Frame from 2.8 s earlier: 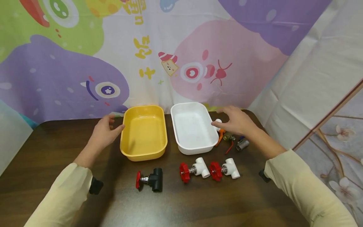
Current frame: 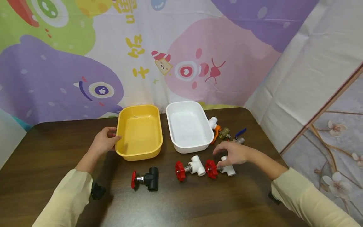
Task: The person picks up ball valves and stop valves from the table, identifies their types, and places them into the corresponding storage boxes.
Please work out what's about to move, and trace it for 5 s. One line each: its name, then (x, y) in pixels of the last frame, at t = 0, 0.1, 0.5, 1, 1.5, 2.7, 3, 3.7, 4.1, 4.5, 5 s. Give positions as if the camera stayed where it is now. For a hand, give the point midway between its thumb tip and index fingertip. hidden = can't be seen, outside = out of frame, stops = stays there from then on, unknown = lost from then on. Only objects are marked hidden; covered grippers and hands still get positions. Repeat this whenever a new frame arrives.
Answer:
white stop valve with red handwheel: (221, 168) (221, 168) (221, 166) (221, 166) (220, 167) (219, 159) (216, 156) (207, 150) (199, 148) (193, 146) (188, 144)
right hand: (212, 159) (212, 159) (212, 165) (214, 166) (215, 168) (213, 160) (211, 157) (202, 151) (195, 149) (190, 147) (186, 145)

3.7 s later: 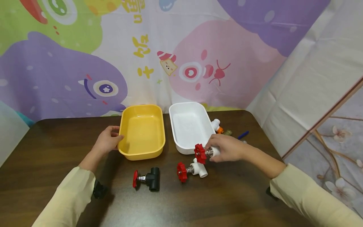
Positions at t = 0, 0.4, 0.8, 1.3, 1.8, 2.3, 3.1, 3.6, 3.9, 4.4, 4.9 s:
white stop valve with red handwheel: (210, 152) (202, 149) (197, 147) (192, 145) (188, 144) (182, 143) (173, 140) (167, 139) (164, 138) (158, 137) (153, 137)
right hand: (205, 153) (198, 150) (193, 148) (189, 146) (185, 144) (180, 144) (170, 142) (165, 140) (162, 139) (157, 138) (152, 138)

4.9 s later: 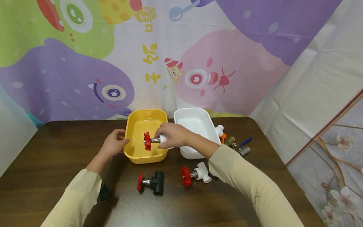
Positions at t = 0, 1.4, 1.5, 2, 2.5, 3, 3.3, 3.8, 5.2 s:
white stop valve with red handwheel: (158, 140) (152, 143) (151, 143) (150, 145) stops
right hand: (157, 141) (150, 144) (150, 145) (149, 146) stops

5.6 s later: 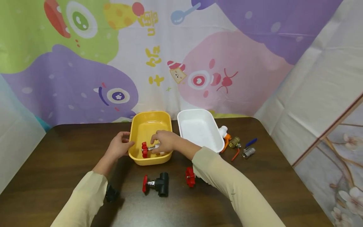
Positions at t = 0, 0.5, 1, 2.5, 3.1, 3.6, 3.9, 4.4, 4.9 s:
white stop valve with red handwheel: (195, 177) (195, 177) (195, 177) (195, 177) (195, 177) (195, 177) (195, 177) (195, 177) (203, 176)
right hand: (152, 147) (152, 142) (157, 140) (179, 147) (185, 152) (188, 156) (189, 158) (191, 166) (192, 170)

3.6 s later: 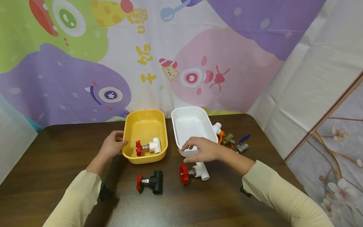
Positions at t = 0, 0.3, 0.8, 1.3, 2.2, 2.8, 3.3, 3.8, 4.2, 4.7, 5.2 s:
white stop valve with red handwheel: (195, 172) (195, 172) (195, 172) (194, 172) (194, 173) (194, 172) (194, 172) (193, 170) (190, 168) (187, 167) (186, 163)
right hand: (182, 153) (183, 156) (185, 163) (186, 168) (189, 173) (191, 172) (191, 171) (190, 169) (187, 167) (184, 166) (183, 163)

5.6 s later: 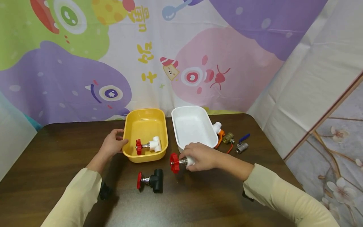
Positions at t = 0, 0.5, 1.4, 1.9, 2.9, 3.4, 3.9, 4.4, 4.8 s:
white stop valve with red handwheel: (185, 161) (183, 159) (175, 148) (173, 144) (168, 137) (164, 135) (161, 133) (159, 131) (157, 130)
right hand: (182, 161) (180, 158) (172, 149) (170, 145) (165, 138) (162, 136) (159, 135) (156, 133) (155, 131)

